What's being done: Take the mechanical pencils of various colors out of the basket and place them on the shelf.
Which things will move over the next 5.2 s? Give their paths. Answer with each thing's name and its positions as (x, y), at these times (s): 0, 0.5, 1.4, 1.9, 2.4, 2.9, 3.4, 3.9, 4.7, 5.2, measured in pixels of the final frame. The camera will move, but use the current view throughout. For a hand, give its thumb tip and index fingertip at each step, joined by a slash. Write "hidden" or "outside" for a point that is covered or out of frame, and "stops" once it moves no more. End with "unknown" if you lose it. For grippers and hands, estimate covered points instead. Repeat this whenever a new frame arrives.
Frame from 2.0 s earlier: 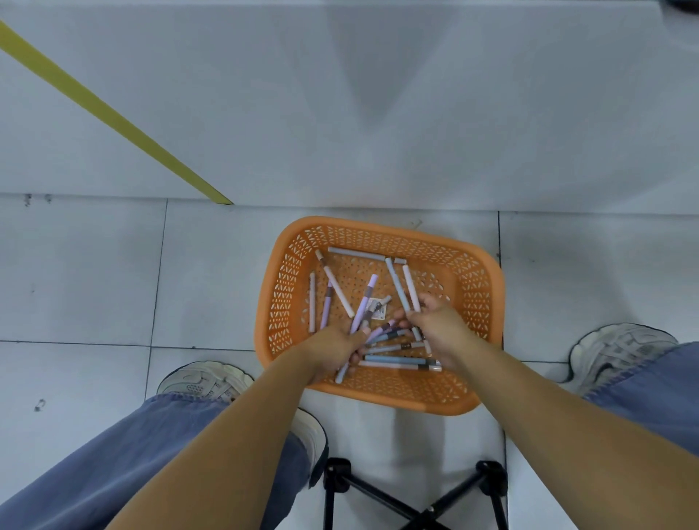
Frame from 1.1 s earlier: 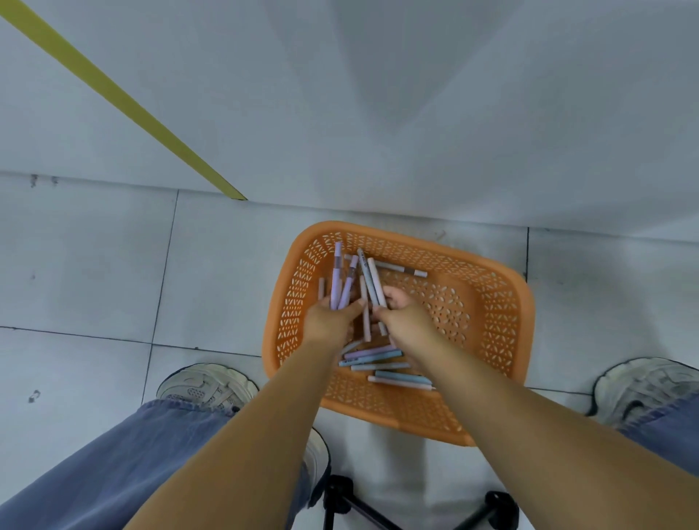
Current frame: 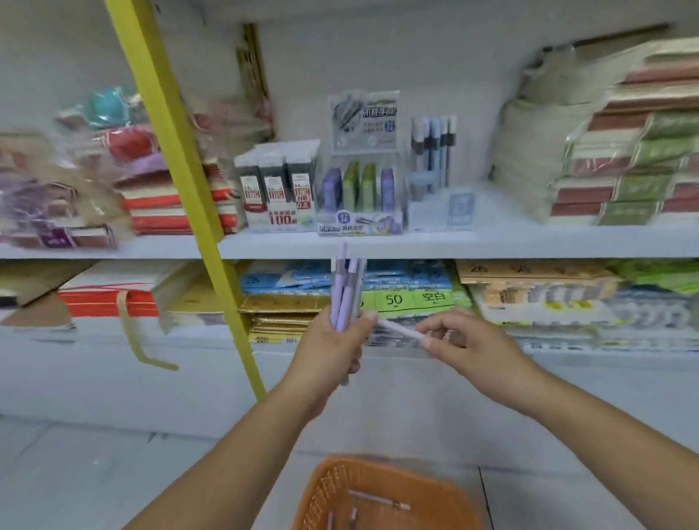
pale pink mechanical pencil: (408, 332) (434, 254) (461, 134) (453, 151) (451, 138) (449, 123) hidden hidden hidden hidden
grey mechanical pencil: (357, 301) (380, 249) (403, 139) (404, 139) (425, 140) (439, 161) (477, 161) (453, 125) (447, 146) hidden
pale pink mechanical pencil: hidden (372, 252) (398, 141) (397, 143) (411, 160) (384, 155) (396, 137) (398, 144) (396, 149) (409, 153)
purple mechanical pencil: (337, 293) (350, 247) (382, 141) (380, 141) (390, 144) (361, 141) (382, 126) (386, 133) stops
purple mechanical pencil: (346, 303) (361, 257) (389, 148) (388, 147) (406, 150) (375, 148) (389, 134) (392, 140) (392, 143) (398, 139)
left hand: (373, 313)/(365, 323) (393, 268)/(400, 284) (402, 153)/(415, 159) (403, 151)/(415, 158) (427, 155)/(429, 161) (394, 168)/(396, 164) (403, 146)/(410, 141) (407, 151)/(416, 138) (406, 156)/(415, 145) (423, 144)/(433, 144)
right hand: (418, 338)/(410, 332) (466, 240)/(465, 219) (463, 114)/(467, 100) (457, 128)/(454, 117) (427, 116)/(423, 95) (452, 163)/(450, 154) (456, 141)/(439, 83) (453, 117)/(456, 78) (444, 125)/(447, 107) (443, 114)/(432, 104)

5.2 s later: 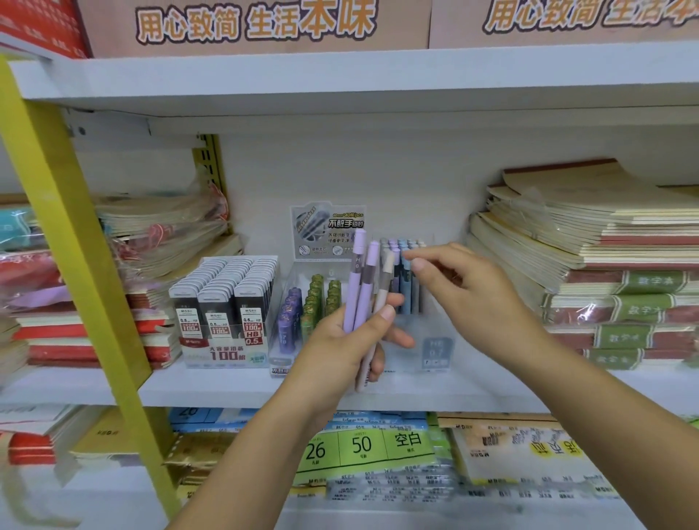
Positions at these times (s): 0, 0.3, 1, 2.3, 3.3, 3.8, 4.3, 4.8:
pale pink mechanical pencil: (378, 311) (412, 305) (451, 247) hidden hidden hidden hidden hidden
grey mechanical pencil: hidden (376, 354) hidden (383, 330) (435, 269) (424, 283) (417, 286) hidden
purple mechanical pencil: (353, 286) (362, 294) (347, 295) (359, 298) (346, 299) (344, 300) (349, 298) (422, 296)
pale pink mechanical pencil: hidden hidden hidden hidden hidden hidden (359, 298) (378, 317)
purple mechanical pencil: (365, 295) (373, 303) (354, 304) (375, 311) (358, 307) (356, 311) (367, 312) (367, 314)
left hand: (395, 307)/(405, 300) (403, 326)/(420, 326) (369, 319)/(376, 315) (380, 318)/(400, 320) (358, 314)/(377, 311) (355, 316)/(373, 313) (365, 315)/(391, 312) (383, 341)/(401, 336)
right hand: (415, 263)/(402, 249) (425, 273)/(425, 243) (462, 230)/(474, 194) (394, 291)/(386, 267) (436, 247)/(446, 221) (423, 267)/(427, 245) (420, 270)/(411, 248) (437, 270)/(440, 243)

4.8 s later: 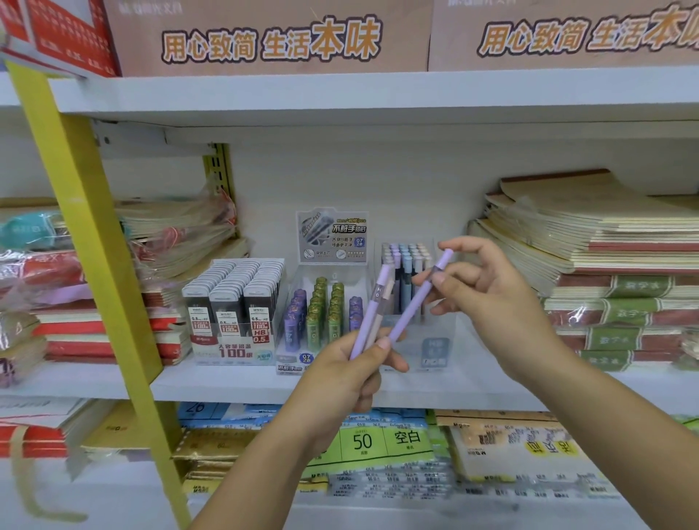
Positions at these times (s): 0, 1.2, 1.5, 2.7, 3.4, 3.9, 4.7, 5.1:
purple mechanical pencil: (421, 296) (407, 286) (398, 286) (397, 286) (397, 286) (397, 286) hidden hidden
pale pink mechanical pencil: (379, 317) (348, 311) (346, 309) (410, 303) (439, 288) (431, 295) (428, 293) hidden
purple mechanical pencil: (369, 314) (338, 305) (334, 303) (367, 313) (358, 309) (357, 305) (436, 266) (414, 286)
left hand: (384, 339)/(401, 335) (347, 319)/(368, 319) (346, 317)/(368, 318) (376, 335)/(395, 332) (358, 326)/(381, 335) (357, 322)/(380, 328) (390, 324)/(389, 297) (384, 347)/(384, 313)
right hand: (435, 272)/(438, 247) (404, 276)/(405, 258) (403, 270)/(397, 250) (425, 288)/(423, 249) (439, 277)/(434, 246) (430, 283)/(429, 259) (461, 234)/(479, 212) (419, 273)/(422, 255)

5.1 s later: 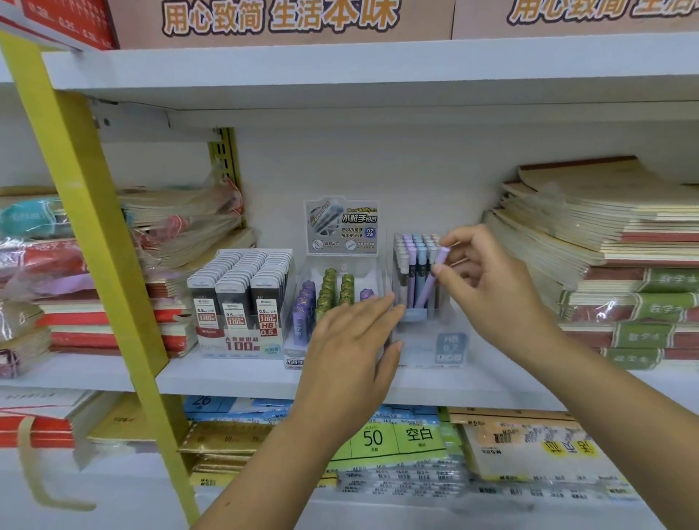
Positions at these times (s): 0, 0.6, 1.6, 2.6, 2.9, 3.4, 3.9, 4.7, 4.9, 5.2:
purple mechanical pencil: hidden hidden outside outside outside outside outside (471, 245) (439, 267) (430, 272)
grey mechanical pencil: hidden hidden outside hidden hidden hidden hidden hidden (376, 329) (372, 337)
grey mechanical pencil: hidden hidden outside hidden hidden hidden hidden hidden hidden (367, 329)
purple mechanical pencil: hidden hidden outside outside outside outside outside (370, 321) (364, 321) (358, 320)
left hand: (397, 342)/(397, 306) (396, 349)/(398, 301) outside outside outside outside outside (385, 343)/(398, 362) (381, 341)/(395, 346) (378, 337)/(391, 333)
right hand: (435, 265)/(440, 246) (433, 262)/(423, 233) outside outside outside outside outside (478, 237)/(509, 201) (439, 261)/(453, 234) (427, 271)/(438, 238)

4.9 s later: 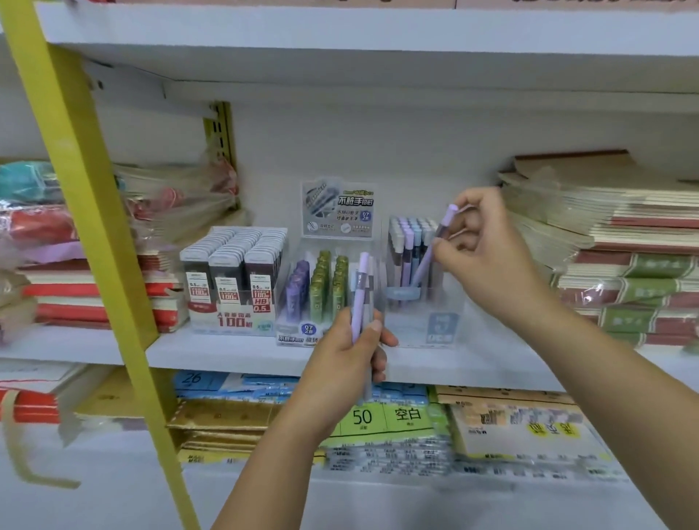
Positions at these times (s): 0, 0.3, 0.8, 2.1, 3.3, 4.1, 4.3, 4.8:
purple mechanical pencil: (434, 246) (424, 252) (408, 267) stops
grey mechanical pencil: (369, 306) (365, 313) (366, 295) (435, 267) (429, 270) (429, 270) (429, 270) hidden
grey mechanical pencil: hidden (361, 303) (358, 301) (366, 312) (460, 246) (437, 276) (435, 275) hidden
pale pink mechanical pencil: hidden hidden hidden (360, 300) (363, 306) (364, 304) (368, 302) (403, 287)
purple mechanical pencil: (358, 297) (352, 296) (341, 285) (348, 294) (349, 301) (348, 302) (348, 302) (358, 303)
left hand: (375, 318)/(388, 324) (371, 314)/(384, 310) (371, 306)/(387, 300) (369, 311)/(385, 307) (366, 315)/(384, 315) (365, 318)/(382, 323) (367, 318)/(387, 320) (376, 321)/(398, 322)
right hand: (434, 240)/(449, 211) (421, 250)/(434, 216) (412, 246)/(406, 237) (430, 238)/(441, 223) (485, 210)/(492, 193) (444, 246)/(439, 232) (446, 250)/(440, 228) (416, 259)/(415, 242)

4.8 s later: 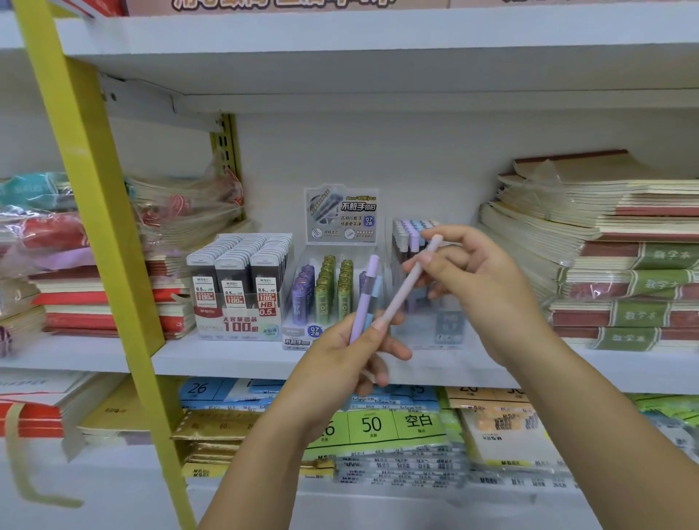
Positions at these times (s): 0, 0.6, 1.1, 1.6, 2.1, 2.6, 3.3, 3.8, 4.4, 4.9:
pale pink mechanical pencil: (408, 284) (383, 327) (482, 232) (468, 252) (452, 275) hidden hidden hidden hidden hidden
blue mechanical pencil: (371, 306) (347, 301) (361, 303) (369, 303) (369, 300) (393, 304) (467, 233) (436, 271) (424, 270) hidden
purple mechanical pencil: (364, 301) (340, 289) (351, 294) (356, 297) (358, 296) (383, 287) (364, 288) (364, 288) (365, 288) (397, 296)
left hand: (383, 318)/(405, 319) (369, 318)/(373, 318) (362, 311)/(378, 320) (366, 313)/(384, 313) (367, 312)/(386, 307) (396, 308)/(422, 305) (368, 300)/(394, 309) (368, 302)/(393, 306) (369, 301)/(392, 301) (400, 309)/(424, 308)
right hand: (421, 254)/(419, 237) (386, 340)/(381, 328) (482, 222)/(515, 156) (463, 246)/(487, 196) (450, 262)/(452, 231) (399, 270)/(394, 246) (483, 212)/(508, 173) (442, 253)/(441, 224) (430, 247)/(426, 226) (398, 277)/(395, 247)

